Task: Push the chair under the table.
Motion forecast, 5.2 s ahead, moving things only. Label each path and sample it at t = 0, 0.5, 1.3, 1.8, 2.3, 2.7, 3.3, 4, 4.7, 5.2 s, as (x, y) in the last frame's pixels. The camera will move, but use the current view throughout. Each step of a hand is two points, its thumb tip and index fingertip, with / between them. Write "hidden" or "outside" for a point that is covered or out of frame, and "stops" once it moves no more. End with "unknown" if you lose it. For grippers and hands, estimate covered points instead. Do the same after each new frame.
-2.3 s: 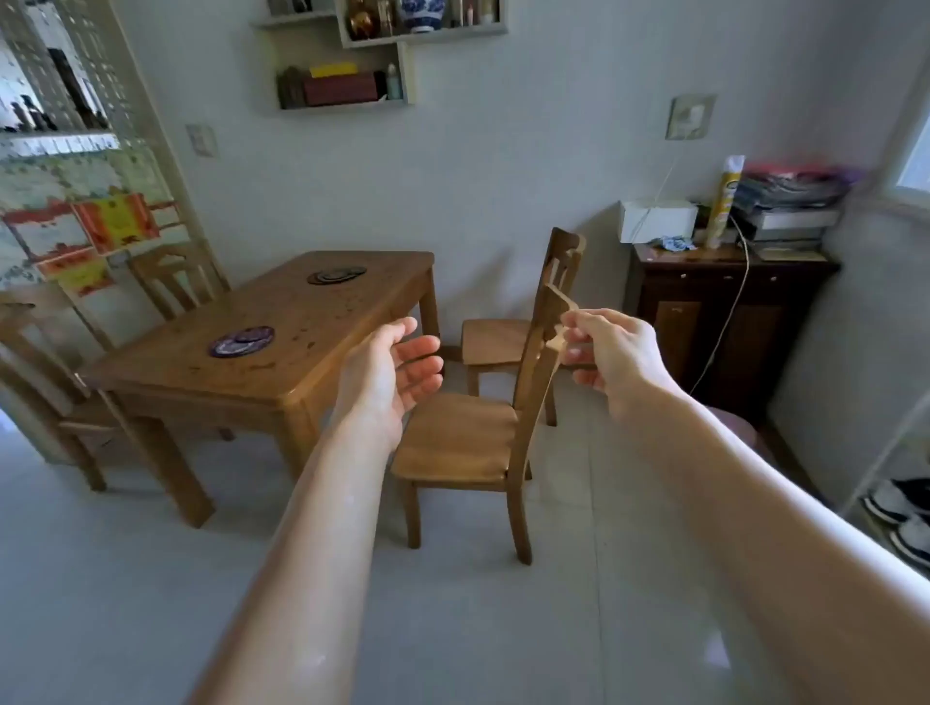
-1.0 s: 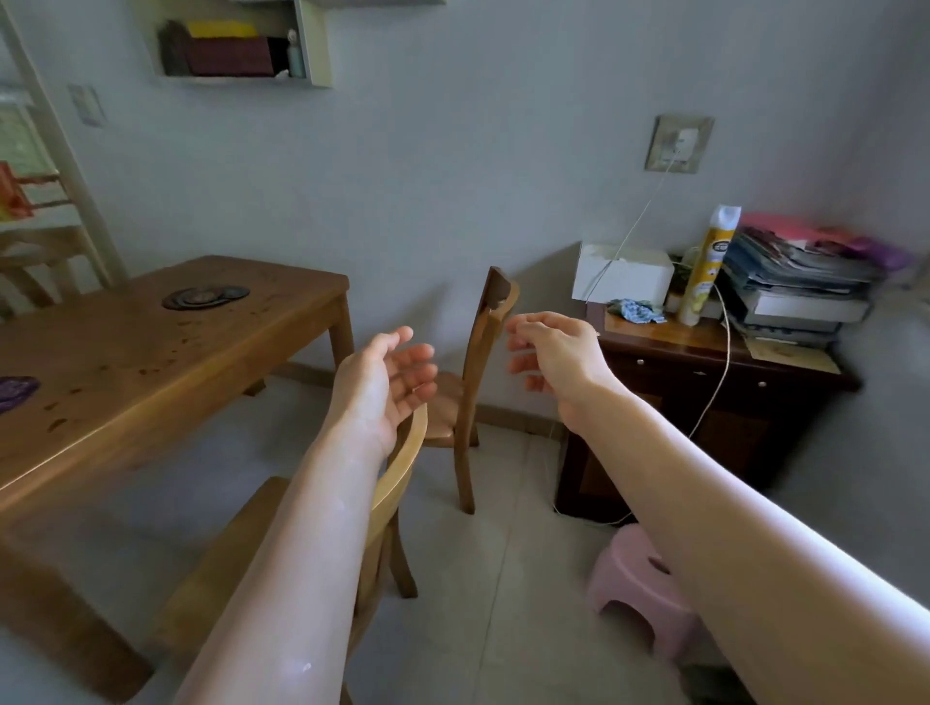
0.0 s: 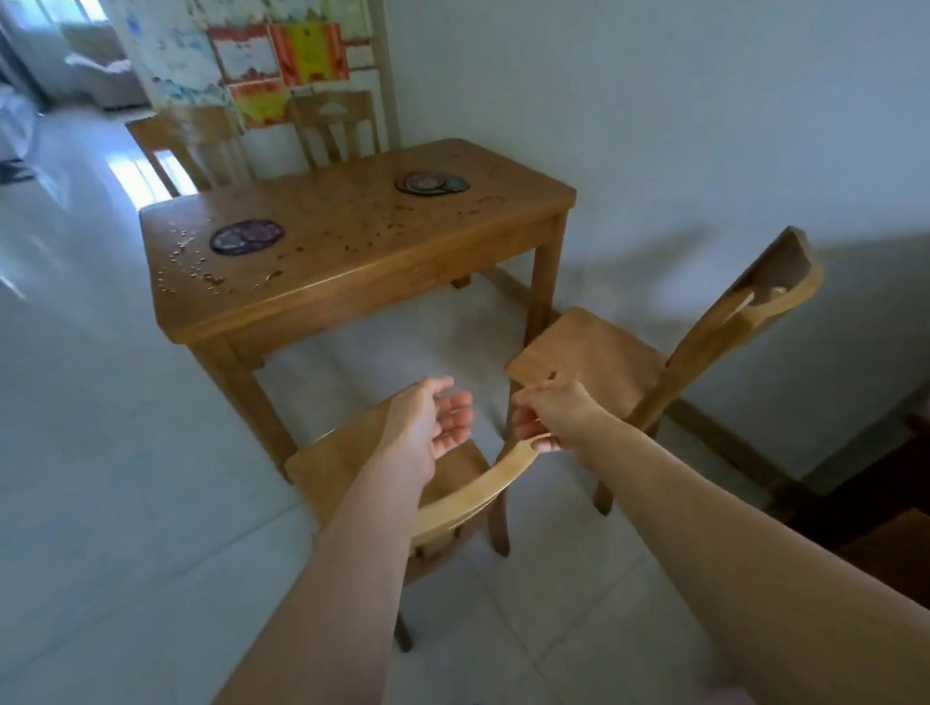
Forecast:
wooden dining chair: (443, 501) (417, 492) (403, 466) (382, 422) (360, 391) (347, 369) (335, 351) stops
wooden dining chair: (639, 371) (639, 371) (639, 371) (639, 371) (639, 371) (639, 371) (639, 371) (639, 371) (639, 371) (734, 298)
left hand: (446, 387)/(460, 389) (390, 506)/(435, 537) (374, 444)/(360, 461) (323, 366)/(311, 382) (295, 317)/(287, 331) (283, 289)/(276, 295) (270, 271)/(266, 284) (357, 271)/(363, 276) (660, 277)/(662, 286) (755, 301)/(751, 328)
right hand: (522, 401)/(516, 410) (529, 445)/(545, 481) (468, 404)/(480, 408) (411, 343)/(422, 348) (375, 297)/(386, 305) (353, 269)/(366, 278) (334, 247)/(346, 260) (443, 252)/(441, 266) (741, 264)/(732, 266) (791, 277)/(786, 286)

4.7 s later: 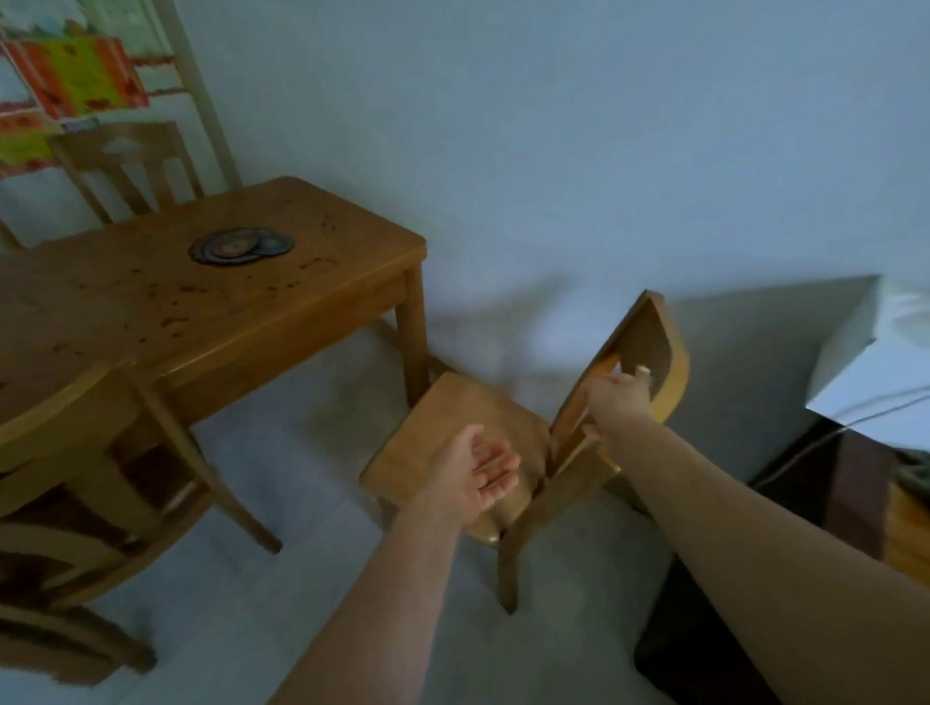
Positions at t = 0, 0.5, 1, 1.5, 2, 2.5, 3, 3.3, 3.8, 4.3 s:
wooden dining chair: (545, 451) (534, 451) (489, 462) (456, 466) (445, 463) (411, 442) (391, 405) (380, 401) (361, 393) (360, 378)
left hand: (486, 431)/(492, 436) (618, 428)/(619, 458) (512, 459)/(514, 486) (446, 445)/(448, 479) (446, 454)/(434, 472) (386, 402)/(380, 416) (347, 338)/(335, 359) (323, 321)/(313, 344) (293, 307)/(287, 315) (283, 291)/(278, 299)
right hand: (590, 391)/(582, 389) (654, 386)/(651, 394) (600, 418)/(596, 433) (560, 401)/(562, 440) (546, 409)/(554, 413) (482, 356)/(491, 361) (434, 301)/(444, 303) (408, 286)/(418, 289) (374, 276)/(385, 281) (358, 263)/(369, 267)

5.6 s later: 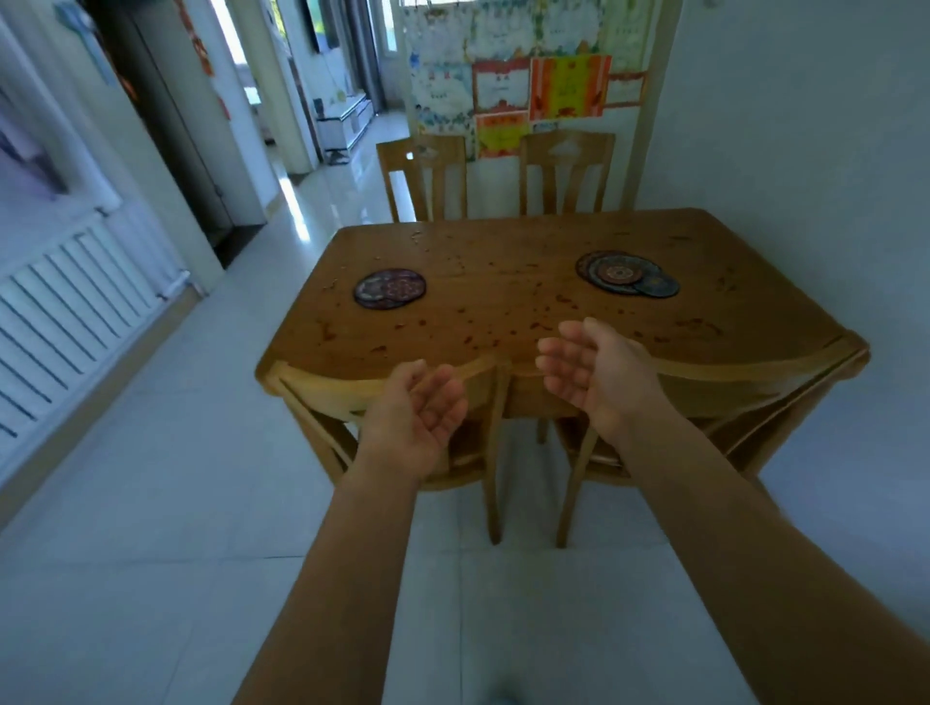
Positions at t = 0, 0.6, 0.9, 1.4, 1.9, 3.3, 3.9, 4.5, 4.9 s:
left hand: (430, 363)/(441, 369) outside/(26, 329) outside outside outside (268, 94)/(274, 95) (361, 97)/(364, 99) (417, 120)/(418, 129) (421, 137)/(417, 141)
right hand: (586, 322)/(561, 331) (199, 258)/(182, 264) (50, 255)/(31, 261) (24, 210)/(12, 212) (66, 155)/(51, 155) (302, 94)/(300, 93) (369, 100)/(368, 100) (411, 126)/(411, 128) (407, 131)/(412, 133)

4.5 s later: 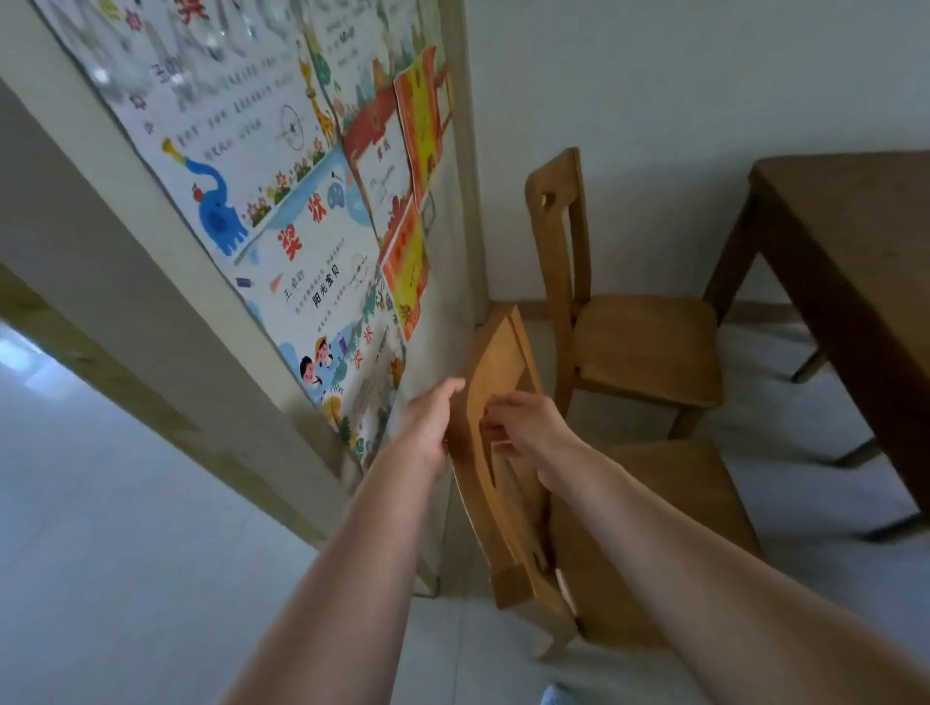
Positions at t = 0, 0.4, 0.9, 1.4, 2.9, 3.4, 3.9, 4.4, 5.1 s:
wooden dining chair: (559, 523) (564, 512) (577, 485) (649, 490) (852, 514) (833, 482) (875, 534) stops
wooden dining chair: (610, 327) (610, 327) (610, 327) (610, 327) (610, 327) (610, 327) (610, 327) (579, 307) (583, 306)
left hand: (467, 381)/(473, 397) (494, 405)/(495, 425) (494, 427)/(491, 443) (606, 425)/(593, 439) outside/(902, 431) (913, 357)/(891, 370) (705, 220)/(710, 229) (551, 167)/(555, 167) (546, 203)/(538, 207)
right hand: (494, 409)/(479, 415) (460, 441)/(451, 432) (486, 524)/(482, 503) (624, 520)/(611, 500) outside outside (721, 238)/(719, 232) (555, 187)/(551, 192) (532, 224)/(541, 211)

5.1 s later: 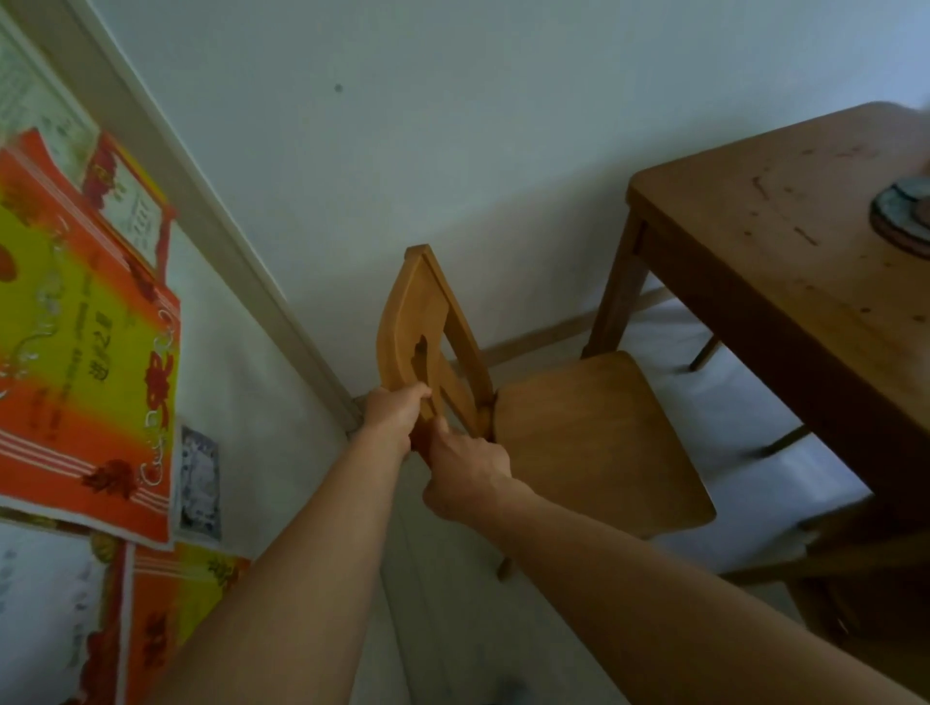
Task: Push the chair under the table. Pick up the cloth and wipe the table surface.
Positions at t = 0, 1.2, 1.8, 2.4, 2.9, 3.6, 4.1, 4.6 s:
wooden dining chair: (501, 429) (655, 421) (685, 370) (703, 366) (715, 372) (715, 372) hidden hidden
left hand: (430, 391)/(418, 398) (698, 402)/(657, 398) (734, 304)/(701, 310) (745, 296)/(713, 302) (796, 256)/(760, 210) unknown
right hand: (435, 475)/(435, 429) (777, 477)/(764, 445) (793, 361)/(789, 343) (813, 361)/(801, 337) (890, 329)/(887, 326) unknown

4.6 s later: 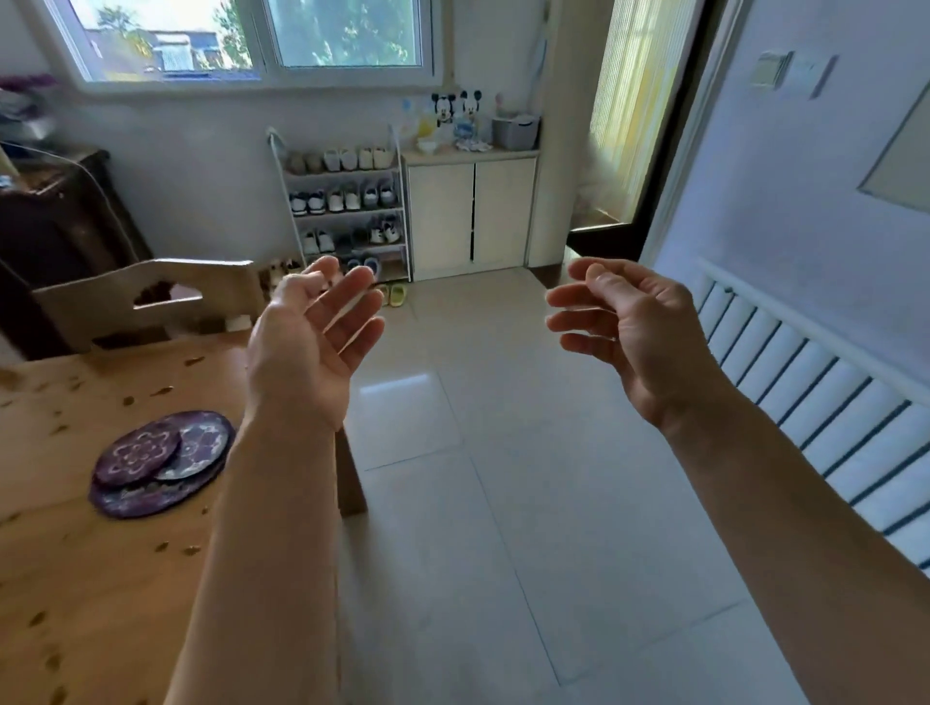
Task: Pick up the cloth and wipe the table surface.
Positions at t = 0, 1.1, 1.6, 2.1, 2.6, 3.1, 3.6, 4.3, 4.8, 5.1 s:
left hand: (318, 282)/(338, 264) (356, 145)/(361, 138) (250, 113)/(253, 106) (184, 109)/(187, 103) (114, 108)/(116, 103) (7, 101)/(8, 97) outside outside outside outside
right hand: (599, 275)/(568, 274) (449, 124)/(441, 123) (329, 99)/(321, 100) (253, 93)/(246, 90) (167, 94)/(160, 93) (56, 91)/(48, 89) outside outside outside outside

